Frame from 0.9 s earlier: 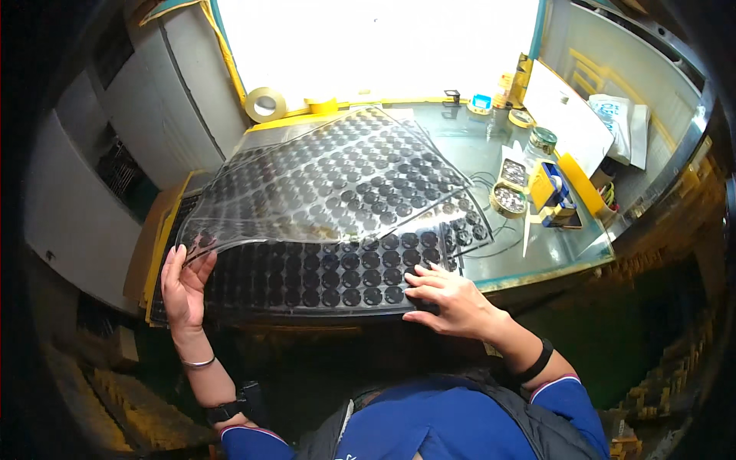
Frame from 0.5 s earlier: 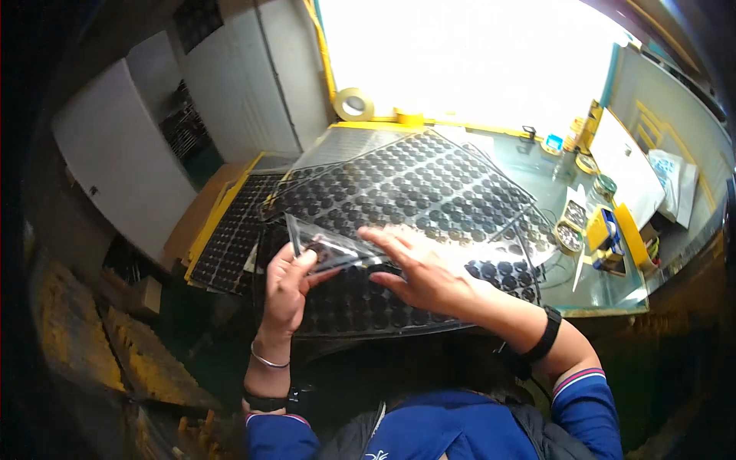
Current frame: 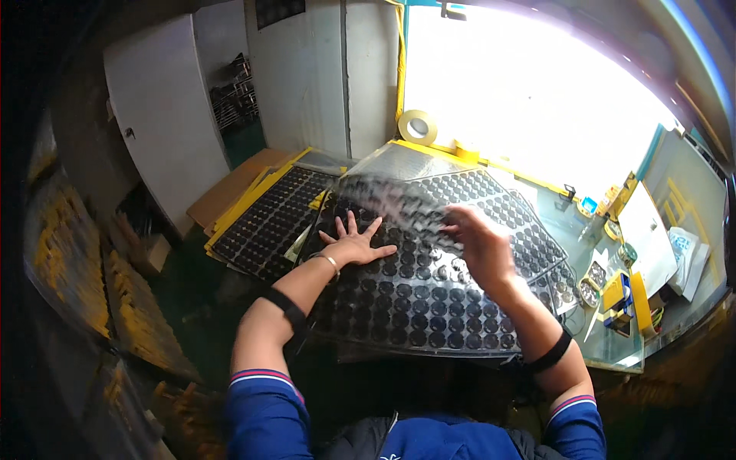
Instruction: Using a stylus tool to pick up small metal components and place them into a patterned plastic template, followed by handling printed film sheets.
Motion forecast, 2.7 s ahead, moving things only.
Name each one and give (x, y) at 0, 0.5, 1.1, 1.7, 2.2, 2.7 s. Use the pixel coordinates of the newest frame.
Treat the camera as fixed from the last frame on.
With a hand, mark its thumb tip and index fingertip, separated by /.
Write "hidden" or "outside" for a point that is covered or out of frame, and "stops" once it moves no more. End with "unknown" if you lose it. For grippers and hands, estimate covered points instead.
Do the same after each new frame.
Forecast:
clear film sheet printed with black circles: (462, 210) (604, 132) (620, 149) (501, 175) (434, 184) (440, 244)
left hand: (396, 250)/(374, 222) (400, 240)/(387, 209) unknown
right hand: (466, 224)/(453, 206) (712, 198)/(711, 176) unknown

